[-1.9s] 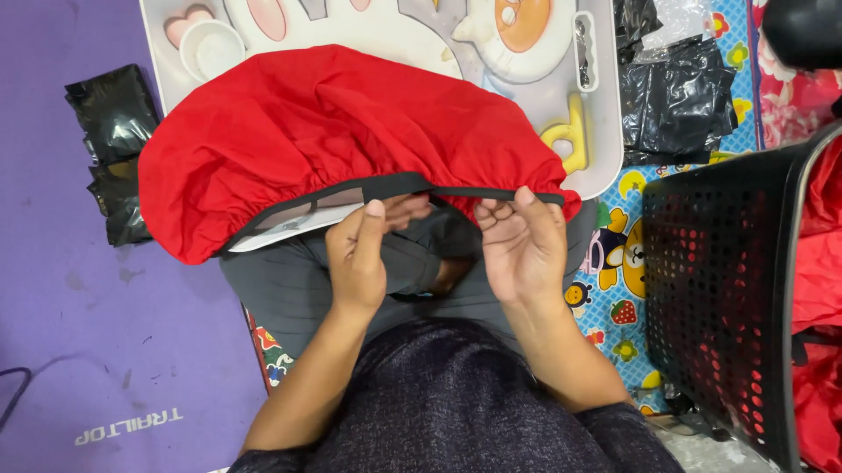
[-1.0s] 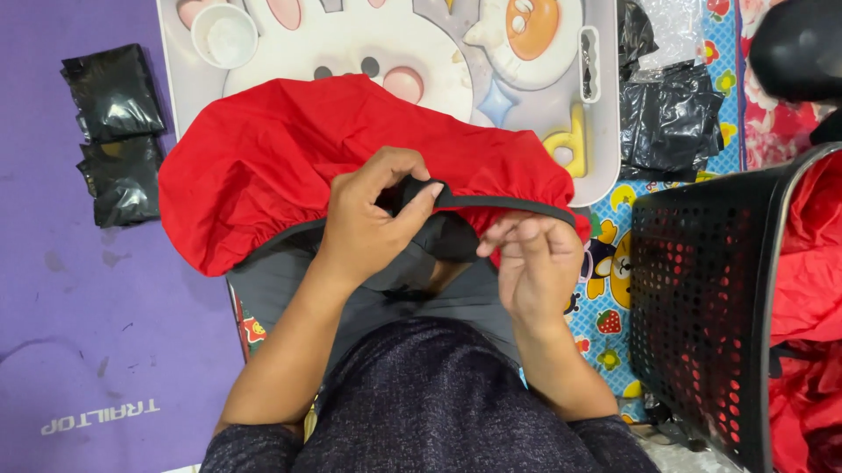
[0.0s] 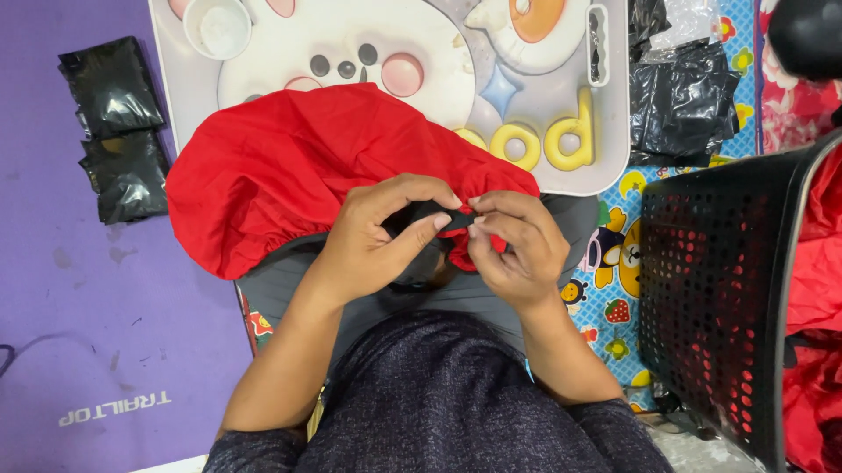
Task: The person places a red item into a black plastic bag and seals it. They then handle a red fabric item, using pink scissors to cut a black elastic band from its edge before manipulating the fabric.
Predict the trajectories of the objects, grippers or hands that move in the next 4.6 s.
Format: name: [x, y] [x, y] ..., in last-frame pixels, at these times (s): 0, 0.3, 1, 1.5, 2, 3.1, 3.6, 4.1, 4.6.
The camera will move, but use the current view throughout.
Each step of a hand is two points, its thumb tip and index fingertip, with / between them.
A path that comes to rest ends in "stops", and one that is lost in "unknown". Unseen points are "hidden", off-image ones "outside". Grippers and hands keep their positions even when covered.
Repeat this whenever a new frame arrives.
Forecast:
red fabric cover with black elastic edge: [329, 164] [326, 164] [330, 178] [331, 185] stops
left hand: [445, 215]/[455, 202] [444, 214]/[448, 192] [457, 216]/[466, 201] [459, 215]/[462, 211] [438, 197]/[461, 207] [439, 196]/[454, 204] [433, 191]/[449, 204] [427, 190]/[449, 202] [436, 196]/[446, 193]
right hand: [468, 215]/[473, 215] [477, 209]/[475, 212] [486, 214]/[486, 213] [478, 211]/[481, 204] [481, 198]/[477, 191] [481, 189]/[480, 198] [474, 188]/[474, 196] [468, 194]/[461, 192] [457, 196]/[456, 194]

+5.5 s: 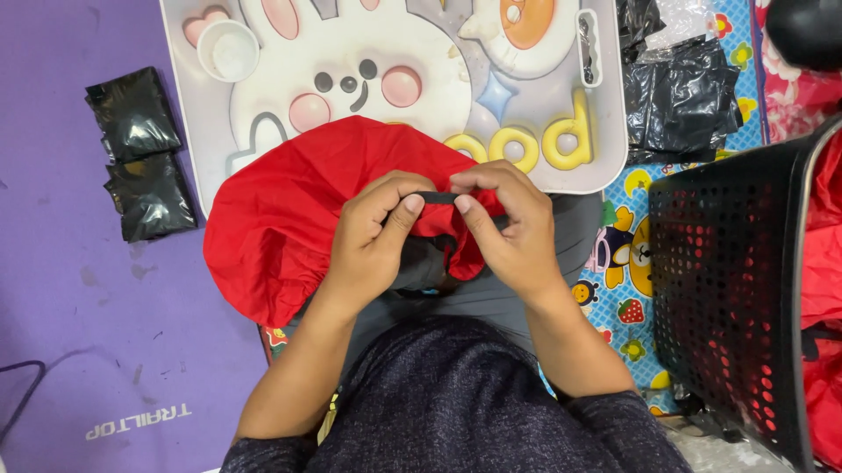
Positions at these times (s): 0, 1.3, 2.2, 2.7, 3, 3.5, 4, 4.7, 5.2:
pink-handled scissors: [601, 251] [601, 251] [620, 259] [670, 268] [583, 277] [439, 291] [433, 299] [424, 297] [439, 310]
left hand: [415, 192]/[440, 200] [384, 181]/[400, 190] [395, 184]/[403, 174] [404, 187]/[404, 175] [410, 196]/[404, 182] [405, 200]/[394, 191] [401, 199]/[388, 192] [400, 200]/[387, 193] [394, 196]/[386, 183]
right hand: [462, 192]/[458, 181] [638, 225]/[644, 224] [619, 282]/[634, 285] [661, 293]/[677, 295] [557, 295]/[606, 263] [494, 295]/[522, 277] [490, 301]/[512, 281] [481, 297]/[507, 283] [496, 301]/[523, 277]

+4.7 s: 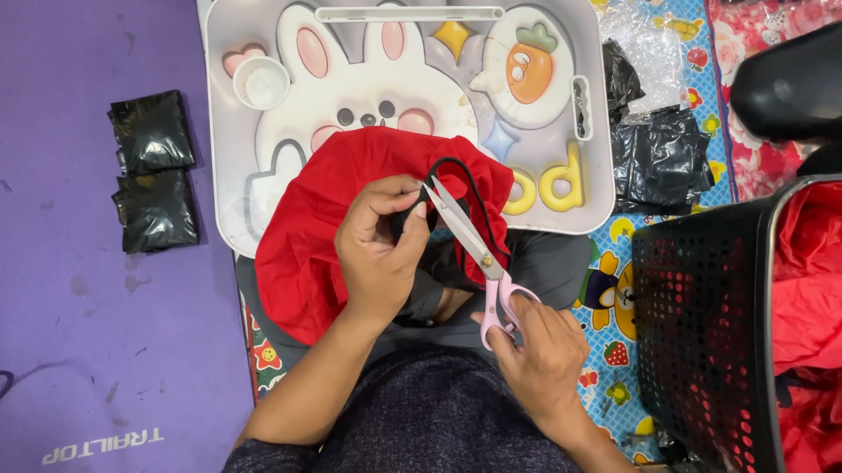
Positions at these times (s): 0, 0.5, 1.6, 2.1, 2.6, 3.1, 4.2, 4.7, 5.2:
red fabric cover with black elastic edge: [363, 213] [361, 218] [356, 218] [359, 217] [359, 220] [351, 229] stops
pink-handled scissors: [488, 261] [529, 257] [478, 268] [478, 268] [511, 265] [539, 257] [511, 251] [511, 252] [537, 249]
left hand: [425, 214]/[415, 205] [418, 210]/[413, 197] [422, 218]/[417, 203] [423, 216]/[419, 203] [417, 209]/[416, 193] [413, 214]/[410, 194] [421, 220]/[422, 189] stops
right hand: [486, 314]/[512, 299] [500, 318]/[526, 296] [474, 325]/[493, 304] [476, 327]/[492, 307] [487, 330]/[510, 302] [542, 316]/[551, 294] [529, 304]/[540, 284] [528, 297]/[545, 284] [537, 304]/[553, 291]

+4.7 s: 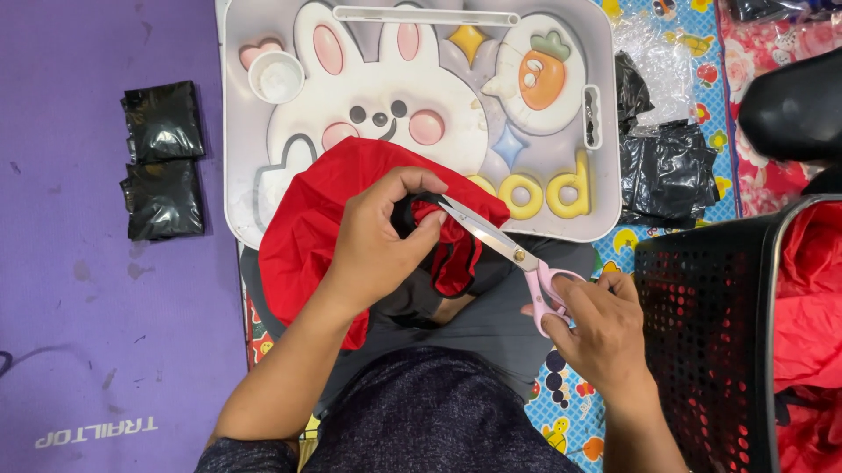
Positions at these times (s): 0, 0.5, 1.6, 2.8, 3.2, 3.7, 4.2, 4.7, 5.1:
pink-handled scissors: [520, 256] [546, 255] [527, 269] [517, 251] [528, 250] [518, 252] [523, 250] [547, 251] [525, 245]
left hand: [437, 223]/[441, 191] [440, 221]/[441, 185] [432, 201]/[422, 176] [427, 210]/[413, 188] [425, 208]/[411, 183] [427, 213]/[417, 188] stops
right hand: [535, 303]/[553, 290] [544, 309]/[561, 297] [523, 317]/[543, 304] [532, 292]/[550, 280] [538, 295]/[554, 288] [530, 296]/[550, 280] [545, 285]/[564, 276] [559, 294]/[576, 287] [553, 279]/[569, 275]

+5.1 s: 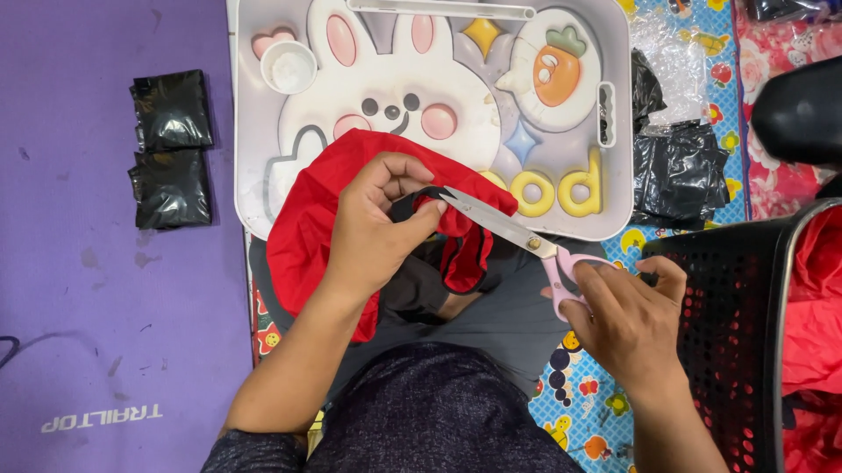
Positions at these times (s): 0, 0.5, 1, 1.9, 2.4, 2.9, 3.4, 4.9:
red fabric cover with black elastic edge: [368, 217] [381, 216] [388, 211] [392, 209] [392, 209] [391, 207] [388, 211] [385, 214]
pink-handled scissors: [534, 243] [569, 171] [588, 140] [594, 206] [589, 176] [564, 254] [538, 263] [517, 255]
left hand: [437, 212]/[428, 179] [458, 205]/[456, 188] [451, 198]/[456, 199] [456, 192]/[438, 174] [456, 197]/[450, 174] [441, 190]/[441, 167] [453, 198]/[448, 174] [449, 202]/[443, 176]
right hand: [561, 278]/[579, 274] [502, 240]/[534, 218] [511, 194]/[547, 188] [503, 217]/[539, 217] [505, 213]/[539, 207] [537, 291]/[566, 284] [546, 305]/[562, 296] [519, 302]/[539, 290]

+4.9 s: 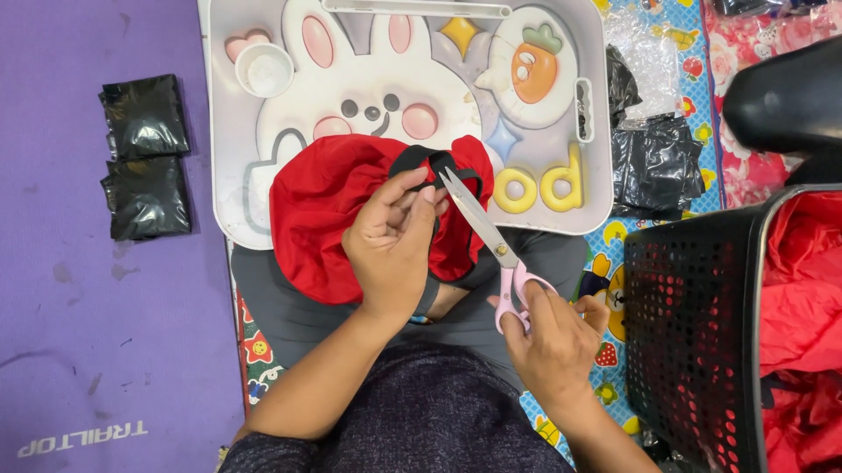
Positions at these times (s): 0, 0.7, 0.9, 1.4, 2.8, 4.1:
red fabric cover with black elastic edge: [368, 213] [366, 212] [364, 211] [362, 213] [361, 210] [388, 220]
pink-handled scissors: [501, 250] [517, 261] [505, 257] [509, 250] [514, 248] [576, 299]
left hand: [432, 199]/[425, 174] [429, 192]/[423, 167] [429, 195]/[423, 167] [429, 195]/[423, 168] [423, 194]/[416, 167] [427, 161]/[432, 156]
right hand: [505, 296]/[524, 283] [512, 308]/[529, 297] [510, 305]/[525, 288] [519, 293]/[538, 283] [515, 300]/[527, 284] [570, 309]/[576, 307]

